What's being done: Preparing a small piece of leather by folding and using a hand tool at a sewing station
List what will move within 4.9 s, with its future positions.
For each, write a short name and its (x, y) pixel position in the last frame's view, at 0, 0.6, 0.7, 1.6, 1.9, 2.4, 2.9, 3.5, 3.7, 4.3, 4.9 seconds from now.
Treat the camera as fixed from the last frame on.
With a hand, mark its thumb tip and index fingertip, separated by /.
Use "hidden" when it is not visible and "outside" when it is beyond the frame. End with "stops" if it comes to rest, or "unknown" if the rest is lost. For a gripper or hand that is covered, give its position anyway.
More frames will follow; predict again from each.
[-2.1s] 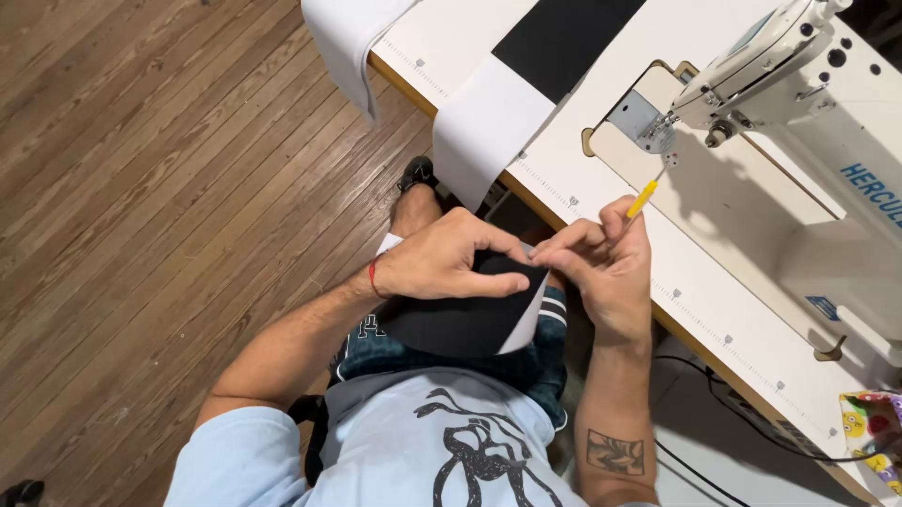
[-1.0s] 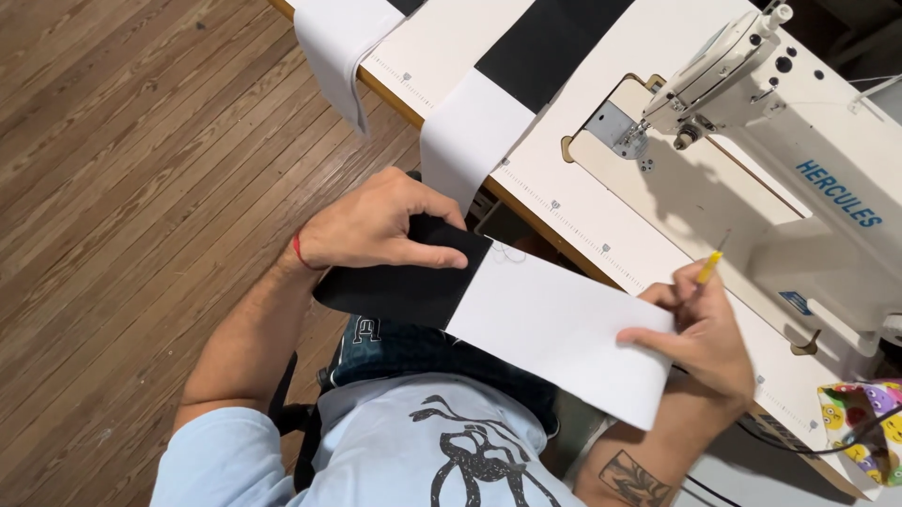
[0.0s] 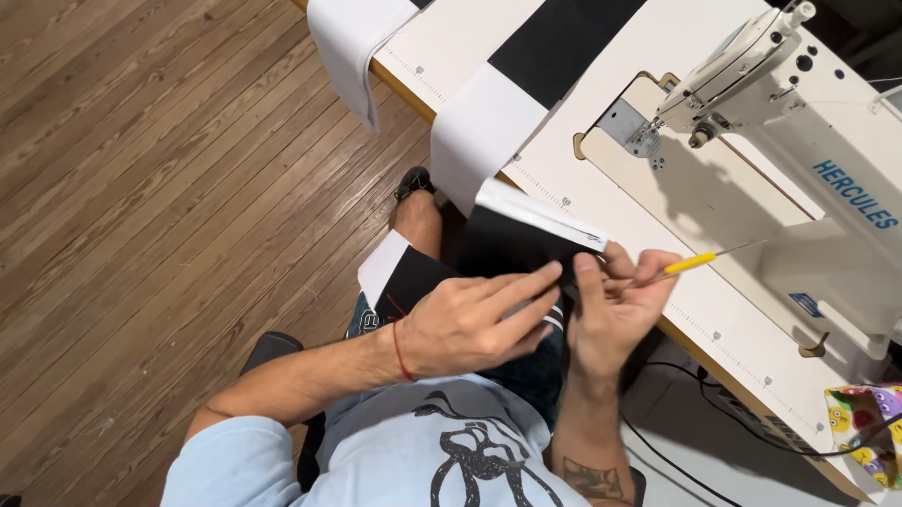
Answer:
black and white leather strip: (514, 246) (584, 265) (587, 272) (566, 319) (572, 317) (559, 303) (572, 267) (594, 270) (601, 269) stops
yellow seam ripper: (691, 262) (802, 212) (810, 194) (726, 228) (730, 221) (687, 212) (590, 327) (613, 326) (614, 324) (603, 323) (593, 324)
left hand: (551, 318)/(557, 292) (534, 358)/(588, 208) (545, 363)/(609, 201) (563, 285)/(558, 283) (559, 296)/(559, 290) (556, 265)/(552, 271) (572, 293)/(563, 281) (599, 297)/(583, 284) (604, 295)/(593, 285) (599, 295)/(595, 287) (595, 289)/(591, 285)
right hand: (594, 261)/(638, 277) (672, 221)/(730, 232) (666, 215)/(731, 221) (580, 280)/(671, 265) (591, 281)/(678, 254) (644, 244)/(641, 238) (596, 336)/(594, 364) (630, 335)/(615, 372) (632, 333)/(612, 373) (617, 336)/(597, 357) (605, 339)/(588, 359)

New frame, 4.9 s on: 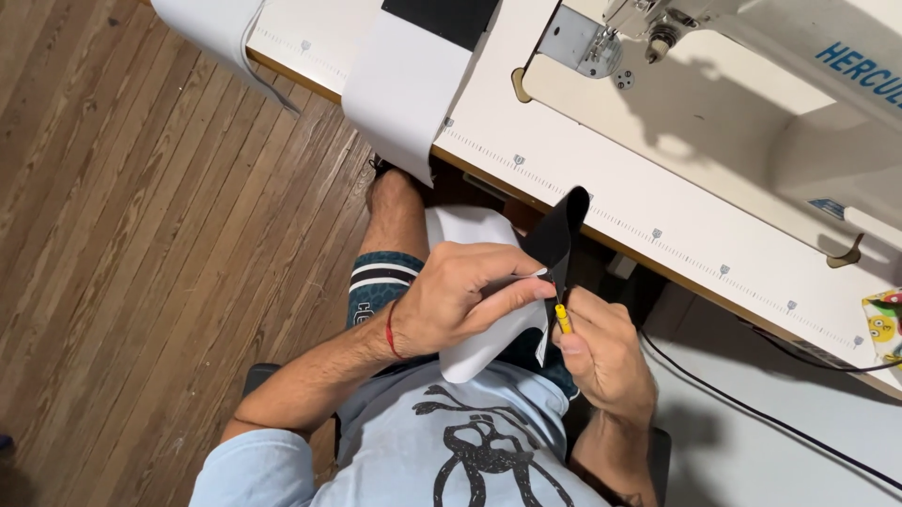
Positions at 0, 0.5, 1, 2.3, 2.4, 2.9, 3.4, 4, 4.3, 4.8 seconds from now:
black and white leather strip: (550, 259) (518, 239) (503, 300) (507, 306) (500, 304) (494, 309) (465, 301) (397, 334) (377, 328) (313, 331)
yellow seam ripper: (562, 317) (559, 309) (551, 311) (548, 289) (550, 288) (650, 242) (593, 223) (481, 195) (428, 180) (321, 160)
left hand: (547, 292)/(544, 283) (524, 262)/(518, 268) (515, 269)/(522, 253) (526, 283)/(529, 282) (514, 271)/(521, 270) (512, 279)/(516, 276) (464, 291)/(465, 277) (353, 326)/(356, 320) (336, 318)/(341, 308) (237, 341)/(265, 348)
right hand: (571, 342)/(567, 350) (579, 322)/(571, 372) (555, 332)/(543, 363) (553, 313)/(534, 340) (560, 307)/(534, 338) (592, 289)/(612, 284) (499, 288)/(557, 261) (425, 285)/(474, 246) (387, 280)/(433, 231) (318, 274)/(351, 208)

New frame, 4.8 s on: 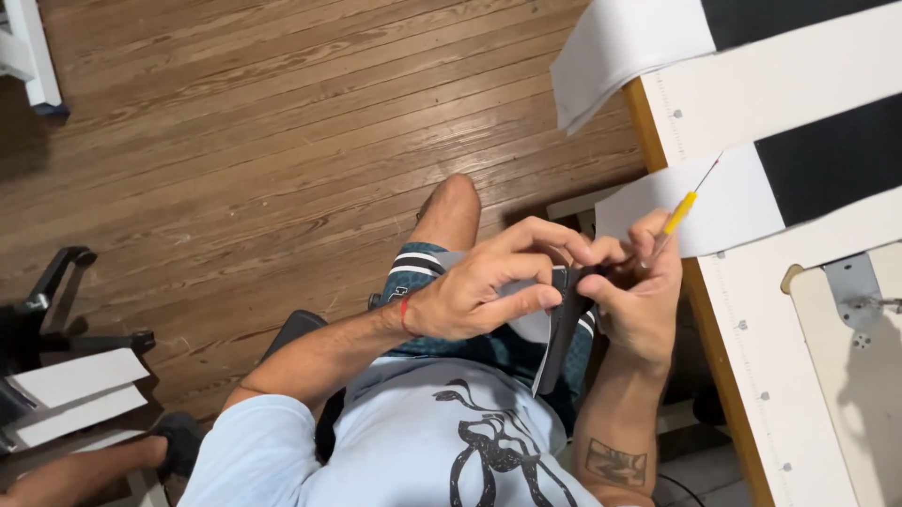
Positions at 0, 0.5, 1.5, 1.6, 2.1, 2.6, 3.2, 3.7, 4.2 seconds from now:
black and white leather strip: (564, 317) (593, 281) (622, 313) (626, 320) (597, 346) (604, 348) (612, 304) (627, 294) (639, 299)
yellow seam ripper: (679, 213) (613, 325) (666, 312) (696, 301) (710, 278) (720, 275) (718, 307) (625, 347) (623, 340)
left hand: (559, 290)/(545, 304) (587, 271)/(573, 275) (623, 295)/(604, 301) (626, 296)/(608, 303) (610, 306)/(585, 315) (608, 321)/(593, 326) (596, 284)/(581, 292) (619, 306)/(603, 303) (624, 311)/(608, 310)
right hand: (582, 276)/(645, 255) (614, 345)/(613, 375) (665, 332)/(620, 344) (686, 318)/(643, 331) (615, 307)/(667, 312) (621, 311)/(673, 310) (715, 314)/(695, 337) (640, 358)/(626, 388) (634, 353)/(615, 374)

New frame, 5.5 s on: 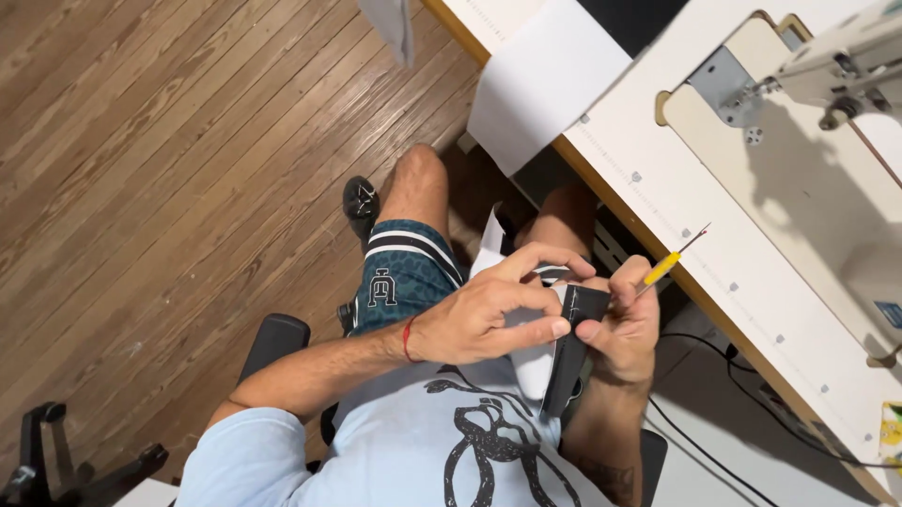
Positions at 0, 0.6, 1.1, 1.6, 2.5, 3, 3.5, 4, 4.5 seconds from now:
black and white leather strip: (561, 345) (591, 385) (608, 390) (648, 364) (656, 317) (664, 314) (670, 342) (645, 365) (653, 335)
yellow seam ripper: (661, 268) (715, 319) (734, 333) (760, 303) (664, 375) (655, 357) (702, 299) (738, 322) (739, 298)
left hand: (568, 324)/(556, 334) (581, 380)/(575, 380) (601, 378)/(580, 376) (645, 355)/(628, 358) (656, 343)/(643, 325) (658, 343)/(644, 328) (671, 349)/(652, 343) (644, 352)/(617, 354) (647, 339)/(631, 342)
right hand: (574, 328)/(623, 306) (613, 362)/(669, 347) (625, 373)/(679, 360) (648, 334)/(710, 327) (685, 387)/(668, 410) (671, 371)/(648, 382) (673, 369)/(656, 326) (641, 353)/(701, 353) (647, 328)/(699, 327)

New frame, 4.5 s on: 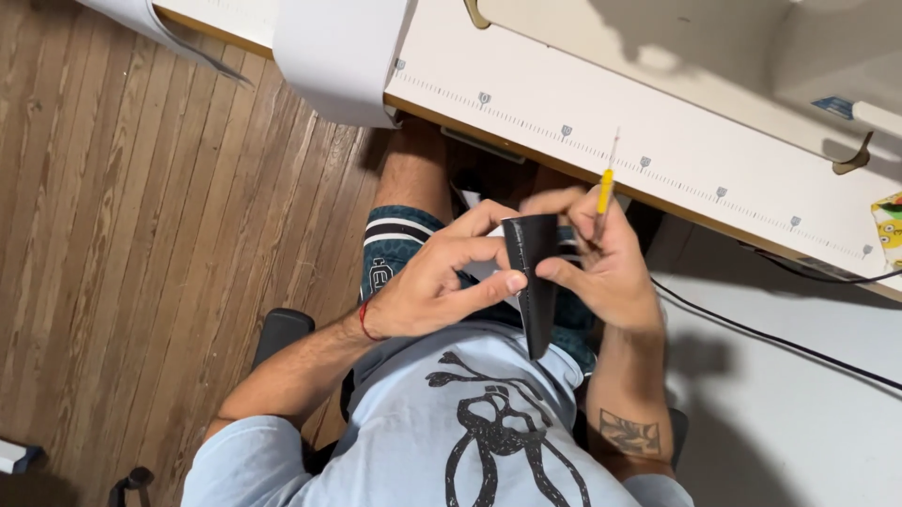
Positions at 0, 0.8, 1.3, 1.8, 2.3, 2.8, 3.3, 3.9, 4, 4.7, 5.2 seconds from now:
black and white leather strip: (533, 270) (517, 251) (522, 254) (533, 285) (532, 302) (536, 284) (490, 238) (495, 237) (503, 240) (498, 283) (462, 289)
yellow seam ripper: (606, 192) (548, 306) (544, 297) (583, 216) (623, 214) (626, 190) (537, 294) (528, 290) (529, 286) (552, 205) (521, 195)
left hand: (521, 281)/(513, 288) (515, 269)/(512, 257) (527, 287)/(526, 265) (537, 306)/(517, 303) (507, 284)/(496, 298) (511, 296)/(505, 301) (493, 253)/(492, 256) (502, 261)/(496, 264) (508, 269)/(501, 269) (497, 305)/(476, 301) (446, 312)/(432, 325)
right hand: (525, 266)/(583, 239) (554, 317)/(579, 342) (543, 318)/(566, 326) (542, 326)/(565, 263) (543, 275)/(596, 256) (549, 265)/(600, 239) (539, 315)/(559, 334) (533, 307)/(543, 323) (536, 302)/(539, 317) (499, 329)/(531, 244) (470, 304)/(511, 244)

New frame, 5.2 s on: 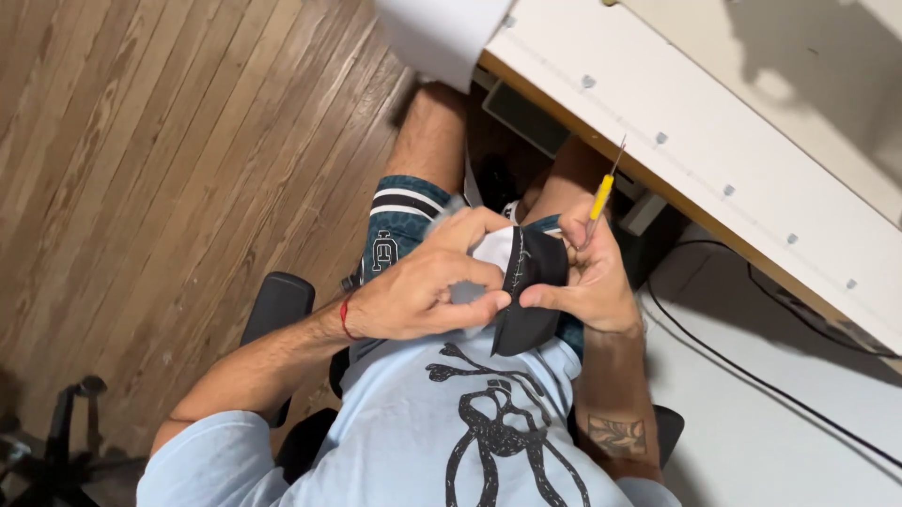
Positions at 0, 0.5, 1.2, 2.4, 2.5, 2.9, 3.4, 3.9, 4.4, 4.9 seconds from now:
black and white leather strip: (521, 279) (434, 262) (314, 218) (446, 401) (439, 397) (367, 417) (368, 433) (378, 407) (381, 401) (384, 387)
yellow seam ripper: (602, 196) (469, 136) (259, 77) (391, 283) (360, 293) (407, 341) (453, 387) (461, 371) (449, 352) (464, 280)
left hand: (510, 301)/(488, 310) (425, 295)/(413, 303) (307, 262)/(321, 270) (454, 444)/(454, 437) (446, 430)/(450, 421) (354, 418)/(359, 406) (391, 446)/(391, 431) (407, 419)/(401, 414) (408, 413)/(402, 415) (403, 397)/(396, 400)
right hand: (518, 295)/(575, 244) (450, 268)/(480, 193) (349, 222)/(316, 130) (460, 364)/(434, 320) (446, 372)/(408, 318) (423, 361)/(447, 341) (464, 406)/(510, 392) (474, 391)/(512, 377) (464, 371)/(492, 358) (475, 305)/(480, 321)

